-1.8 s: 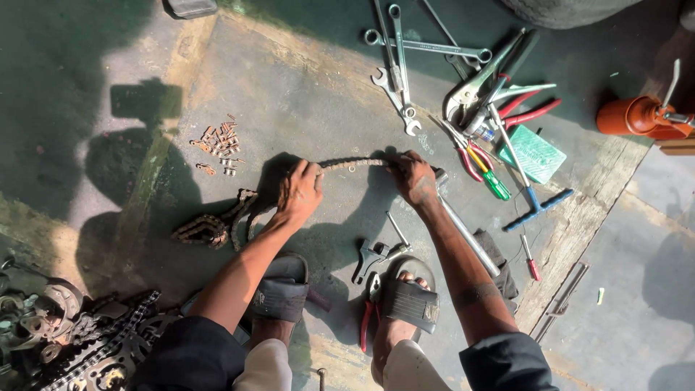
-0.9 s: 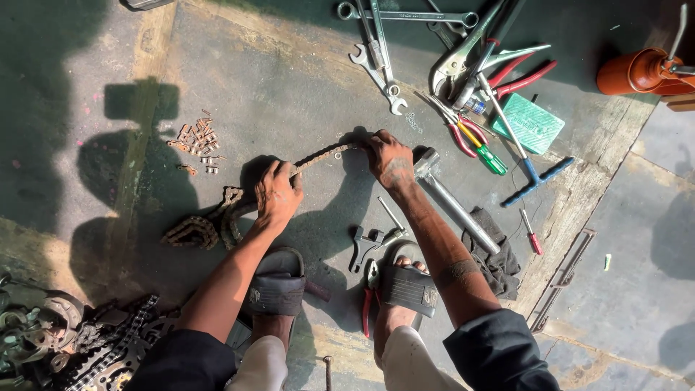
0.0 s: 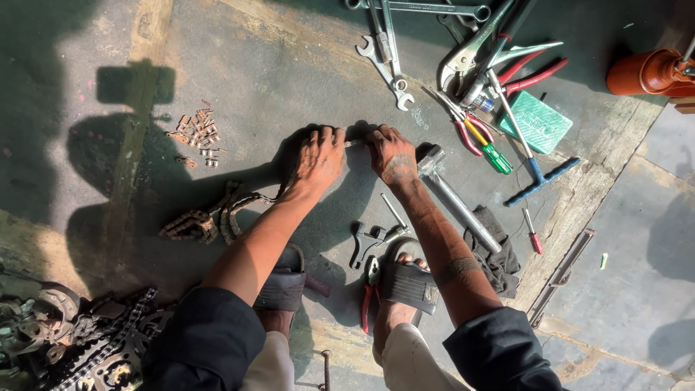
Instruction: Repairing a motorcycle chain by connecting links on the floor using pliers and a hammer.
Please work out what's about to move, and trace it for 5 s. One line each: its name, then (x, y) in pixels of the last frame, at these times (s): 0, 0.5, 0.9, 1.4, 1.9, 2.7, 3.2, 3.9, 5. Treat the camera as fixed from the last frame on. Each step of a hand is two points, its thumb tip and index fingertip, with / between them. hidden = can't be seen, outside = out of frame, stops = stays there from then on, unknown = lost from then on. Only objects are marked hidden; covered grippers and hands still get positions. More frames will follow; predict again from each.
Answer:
rusty motorcycle chain: (245, 200) (246, 202) (246, 219) (253, 213) (249, 215) stops
steel hammer: (452, 197) (452, 197) (452, 197) (452, 197) (452, 197) (439, 189) (415, 186) (380, 175) (382, 173)
left hand: (337, 156)/(333, 135) (307, 164)/(310, 149) (317, 184)/(307, 184) (328, 168)/(324, 160) (332, 165)/(330, 157) (327, 164)/(327, 158) (325, 162)/(329, 153) (326, 162)/(333, 149) (330, 165)/(335, 149)
right hand: (369, 145)/(370, 138) (371, 142)/(372, 136) (374, 143)/(373, 137) (375, 143)/(374, 138) (371, 146)/(374, 133) (432, 193)/(445, 185) (400, 190)/(417, 176) (371, 183)/(373, 152) (372, 182)/(375, 152)

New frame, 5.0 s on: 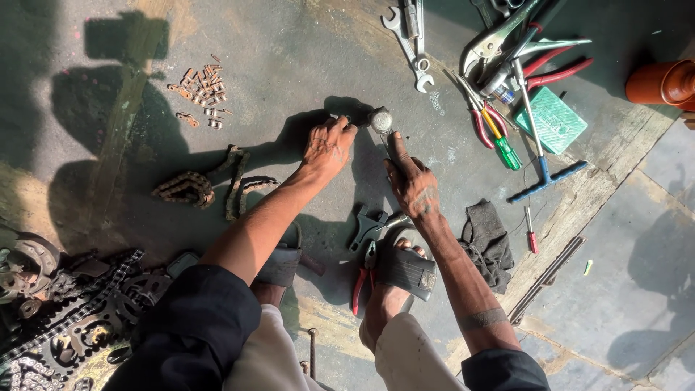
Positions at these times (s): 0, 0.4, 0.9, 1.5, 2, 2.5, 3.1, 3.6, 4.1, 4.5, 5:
rusty motorcycle chain: (250, 182) (251, 181) (248, 182) (250, 184) (248, 183) (247, 183) (247, 184) (245, 185) (249, 181) (252, 182) (236, 168)
steel hammer: (395, 159) (396, 159) (405, 157) (410, 159) (393, 159) (391, 160) (417, 162) (432, 166) (441, 185) (434, 201) (434, 201)
chain breaker tool with thin rod handle: (395, 219) (395, 219) (395, 219) (395, 219) (395, 219) (395, 219) (395, 219) (395, 219) (395, 219) (390, 218) (374, 222)
right hand: (387, 168)/(396, 136) (387, 169)/(394, 138) (398, 166)/(407, 141) (397, 170)/(407, 138) (386, 168)/(389, 138) (385, 170)/(389, 140) (402, 171)/(411, 153) (423, 174)/(438, 146) (434, 200)/(442, 177) (398, 235)/(391, 217) (389, 238)/(380, 221)

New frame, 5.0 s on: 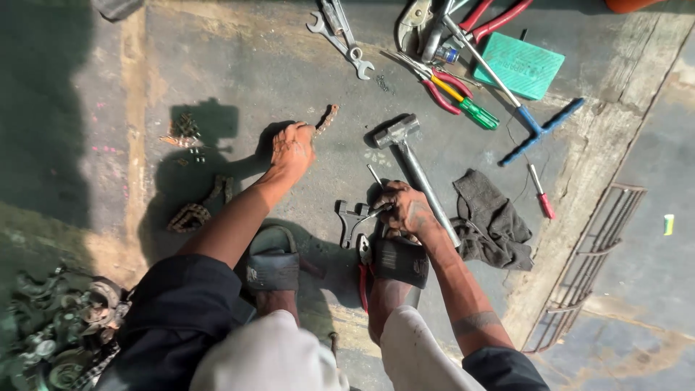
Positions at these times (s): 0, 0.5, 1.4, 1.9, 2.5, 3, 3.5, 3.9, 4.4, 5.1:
rusty motorcycle chain: (223, 190) (192, 209) (187, 215) (203, 200) (199, 201) (204, 197) (198, 201) (205, 198) (216, 193) (224, 179)
chain breaker tool with thin rod handle: (381, 206) (380, 206) (377, 199) (378, 200) (375, 197) (352, 128) (364, 128) (332, 103) (373, 117) (382, 126)
left hand: (310, 144)/(310, 130) (309, 141)/(311, 125) (317, 128)/(312, 118) (321, 133)/(319, 125) (319, 132)/(316, 126) (321, 131)/(320, 122) (307, 120)/(312, 120) (314, 123)/(318, 127) (314, 112)/(323, 109) (329, 101)/(324, 107)
right hand: (390, 218)/(375, 203) (386, 218)/(373, 203) (382, 213)/(374, 201) (385, 212)/(376, 199) (384, 209)/(377, 197) (360, 139)/(355, 127) (374, 139)/(372, 128) (340, 115)/(338, 101) (378, 125)/(379, 111) (387, 138)/(390, 126)

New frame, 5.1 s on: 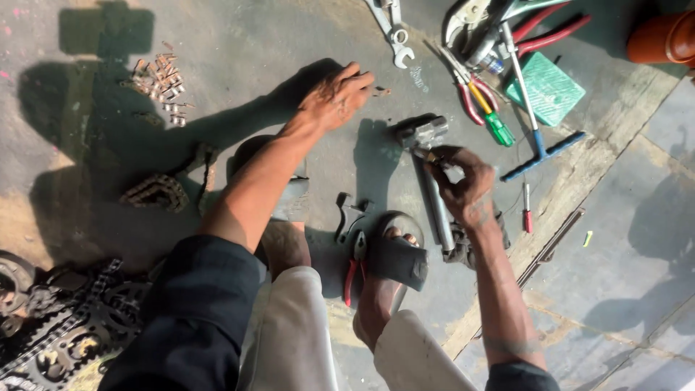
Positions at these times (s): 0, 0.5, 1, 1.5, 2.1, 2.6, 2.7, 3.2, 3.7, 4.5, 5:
rusty motorcycle chain: (207, 163) (202, 166) (205, 181) (207, 182) (210, 183) (211, 185) (211, 186) (209, 195) stops
chain breaker tool with thin rod handle: (432, 157) (432, 165) (429, 166) (409, 108) (402, 106) (399, 106) (398, 106) (395, 102) stops
left hand: (348, 99)/(341, 104) (321, 68)/(331, 57) (370, 129)/(384, 118) (366, 112)/(365, 105) (369, 113)/(365, 116) (370, 112)/(365, 111) (369, 113)/(365, 112) (374, 116)/(370, 111) (379, 114)/(380, 104) (382, 110)/(383, 100) (381, 108)/(383, 107)
right hand: (427, 167)/(432, 155) (429, 173)/(434, 160) (422, 171)/(427, 159) (413, 120)/(414, 105) (407, 118)/(408, 103) (405, 119)/(405, 105) (405, 120)/(405, 106) (404, 118)/(403, 102) (404, 122)/(402, 107) stops

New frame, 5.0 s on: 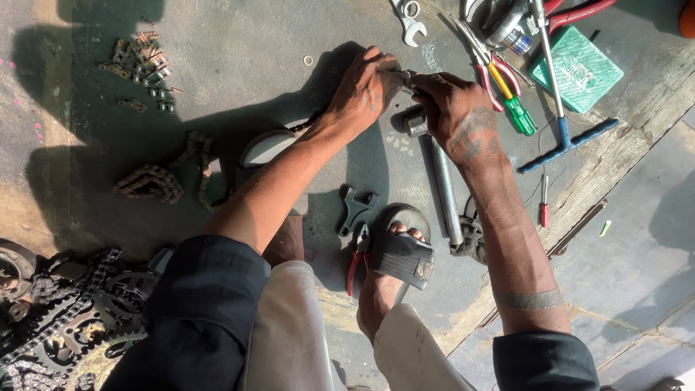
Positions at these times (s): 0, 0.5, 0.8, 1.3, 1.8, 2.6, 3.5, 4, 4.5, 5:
steel hammer: (442, 178) (442, 178) (442, 178) (442, 178) (442, 178) (442, 178) (439, 189) (444, 157) (437, 155) (540, 197)
left hand: (394, 81)/(396, 80) (398, 85)/(395, 77) (386, 78)/(392, 77) (404, 95)/(410, 67) (401, 94)/(408, 74) (395, 93)/(397, 76) (411, 97)/(415, 75) stops
right hand: (420, 99)/(415, 82) (420, 97)/(414, 80) (419, 97)/(412, 80) (417, 95)/(410, 78) (414, 97)/(407, 77) (429, 103)/(438, 71) (430, 197)/(447, 182) (422, 169)/(458, 133) (416, 169)/(449, 134) (476, 215)/(487, 202)

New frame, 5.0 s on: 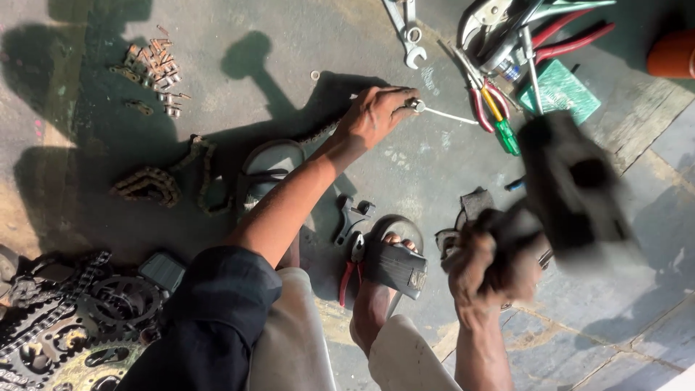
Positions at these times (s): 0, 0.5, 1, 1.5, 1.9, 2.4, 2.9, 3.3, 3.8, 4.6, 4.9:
steel hammer: (538, 212) (444, 186) (454, 195) (451, 200) (453, 201) (453, 200) (454, 201) (469, 198) (552, 232) (472, 192) (457, 199)
chain breaker tool with thin rod handle: (418, 105) (411, 104) (393, 103) (401, 157) (398, 118) (408, 85) (423, 107) (420, 111) (422, 108) (386, 70) (406, 150)
left hand: (411, 114)/(415, 94) (399, 112)/(404, 94) (401, 117)/(393, 121) (399, 170)/(391, 155) (407, 132)/(402, 124) (419, 99)/(414, 84) (413, 112)/(420, 90) (409, 117)/(422, 96) (411, 116)/(423, 92) (400, 89)/(390, 84) (405, 153)/(402, 141)
right hand: (479, 227)/(488, 215) (425, 203)/(461, 175) (441, 208)/(466, 190) (443, 214)/(462, 195) (445, 213)/(461, 196) (444, 213)/(461, 194) (444, 209)/(459, 197) (449, 205)/(484, 177) (489, 231)/(489, 224) (455, 198)/(488, 178) (448, 206)/(472, 189)

